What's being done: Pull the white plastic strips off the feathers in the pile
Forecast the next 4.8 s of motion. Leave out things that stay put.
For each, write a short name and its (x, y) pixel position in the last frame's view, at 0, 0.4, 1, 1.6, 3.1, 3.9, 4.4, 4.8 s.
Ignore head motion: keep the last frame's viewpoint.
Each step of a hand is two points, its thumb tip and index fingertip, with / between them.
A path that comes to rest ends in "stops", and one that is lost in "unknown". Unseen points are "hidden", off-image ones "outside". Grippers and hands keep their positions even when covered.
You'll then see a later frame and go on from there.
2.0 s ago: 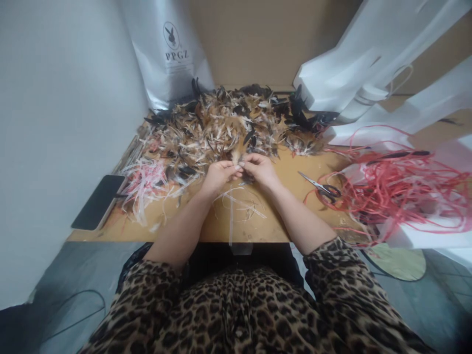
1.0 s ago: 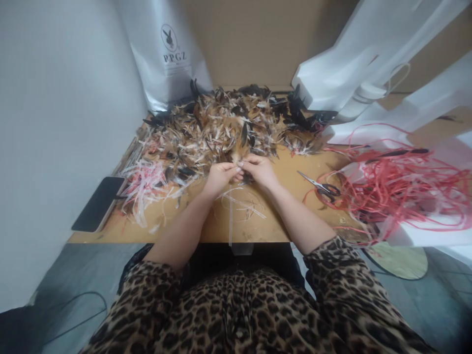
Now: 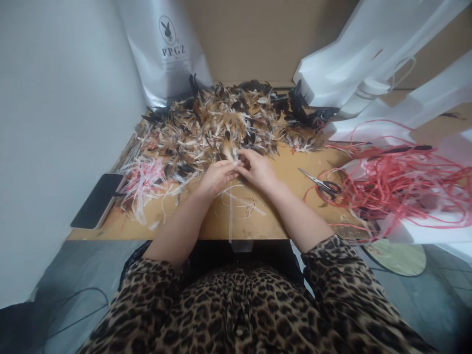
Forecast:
bunch of brown feathers: (231, 148) (226, 146) (222, 144) (220, 145) (222, 145) (229, 148) (232, 148) (236, 151)
brown feather: hidden hidden hidden (242, 169) (242, 165) (248, 149) (243, 151) hidden
left hand: (238, 163)/(240, 163) (236, 159)/(236, 162) (232, 156)/(231, 158) (231, 155)/(231, 158) (232, 155)/(235, 156) (239, 160)/(240, 162) (241, 163)/(241, 167) (245, 169)/(245, 173)
right hand: (237, 167)/(236, 153) (245, 161)/(244, 155) (244, 172)/(241, 171) (242, 166)/(238, 165) (240, 161)/(237, 167) (242, 155)/(246, 158) (236, 158)/(241, 160) (238, 164)/(243, 167)

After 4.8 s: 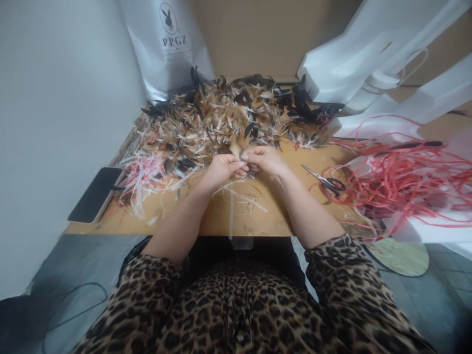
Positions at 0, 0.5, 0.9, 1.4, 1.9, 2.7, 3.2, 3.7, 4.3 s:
bunch of brown feathers: (238, 145) (238, 144) (238, 145) (232, 141) (232, 140) (229, 139) (230, 140) (232, 141) (234, 143)
dark grey-brown feather: hidden hidden hidden (248, 171) (249, 170) (249, 162) (250, 155) stops
left hand: (247, 164)/(247, 167) (243, 162)/(243, 166) (244, 161)/(243, 165) (240, 156)/(238, 161) (238, 155)/(238, 159) (237, 153)/(237, 156) (237, 155)/(238, 155) (239, 155)/(239, 156) (242, 158)/(241, 159)
right hand: (240, 157)/(245, 161) (240, 154)/(245, 158) (241, 155)/(246, 156) (250, 163)/(250, 164) (256, 168)/(254, 170) (252, 165)/(252, 165) (250, 154)/(255, 151) stops

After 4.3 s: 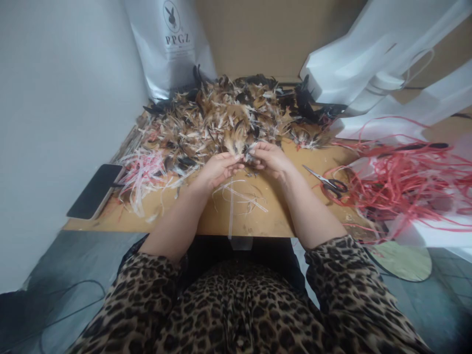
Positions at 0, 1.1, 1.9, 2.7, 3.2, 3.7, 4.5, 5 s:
bunch of brown feathers: (235, 142) (239, 146) (237, 143) (228, 137) (227, 137) (232, 141) stops
grey-brown feather: hidden hidden hidden (247, 159) (245, 152) (244, 147) hidden hidden
left hand: (242, 157)/(242, 158) (243, 162)/(241, 164) (242, 159)/(244, 160) (237, 151)/(237, 154) (235, 150)/(236, 152) (240, 155)/(241, 156) (240, 157)/(241, 156) (244, 157)/(244, 162)
right hand: (249, 153)/(253, 152) (246, 170)/(249, 169) (241, 148)/(248, 151) (252, 162)/(253, 164) (247, 156)/(248, 157) (240, 150)/(246, 153) (242, 151)/(245, 151) (242, 151)/(249, 153)

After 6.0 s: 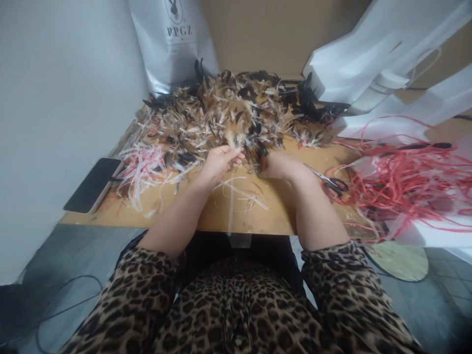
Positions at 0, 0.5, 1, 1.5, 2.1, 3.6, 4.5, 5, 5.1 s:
dark brown feather: (258, 157) (256, 147) (244, 146) hidden hidden hidden hidden hidden hidden
right hand: (262, 175)/(264, 171) (259, 150)/(262, 151) (243, 151)/(246, 153) (244, 157)/(244, 157) (243, 159)/(243, 156) (240, 152)/(249, 153) (243, 148)/(251, 154) stops

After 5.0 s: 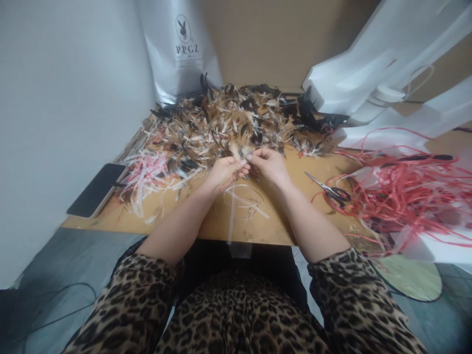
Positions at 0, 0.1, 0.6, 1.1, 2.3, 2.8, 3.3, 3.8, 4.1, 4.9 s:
bunch of brown feathers: (240, 148) (240, 148) (242, 149) (243, 146) (243, 148) (249, 150) (249, 149) (234, 138) (233, 138) (238, 144)
left hand: (247, 162)/(246, 165) (247, 162)/(247, 165) (250, 164)/(249, 166) (250, 164)/(251, 169) (247, 166)/(248, 170) (248, 170)/(252, 171) (249, 168)/(249, 172) (238, 151)/(238, 154) (238, 152)/(240, 155) (245, 157)/(245, 160)
right hand: (245, 155)/(252, 160) (245, 156)/(253, 160) (244, 158)/(251, 161) (245, 158)/(251, 161) (244, 163)/(246, 164) (242, 163)/(252, 168) (241, 161)/(250, 166) (253, 170)/(255, 172) (258, 181)/(260, 182) (247, 158)/(249, 160)

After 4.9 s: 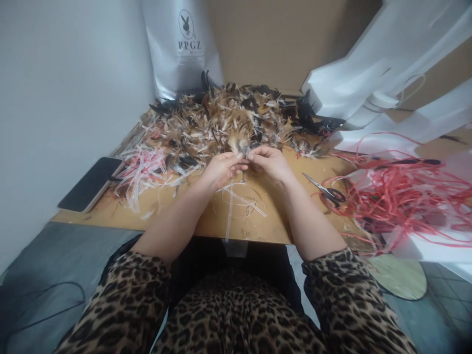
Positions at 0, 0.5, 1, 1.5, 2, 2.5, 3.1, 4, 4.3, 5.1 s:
small brown feather: hidden hidden hidden hidden hidden (252, 163) (254, 163) (262, 165) (262, 161) (251, 153)
right hand: (247, 156)/(249, 158) (244, 158)/(247, 158) (244, 161)/(250, 156) (244, 155)/(252, 157) (245, 156)/(252, 158) (254, 173)/(252, 174) (257, 171)/(256, 172) (260, 165)/(263, 166) (269, 159)/(270, 159) (253, 156)/(254, 160)

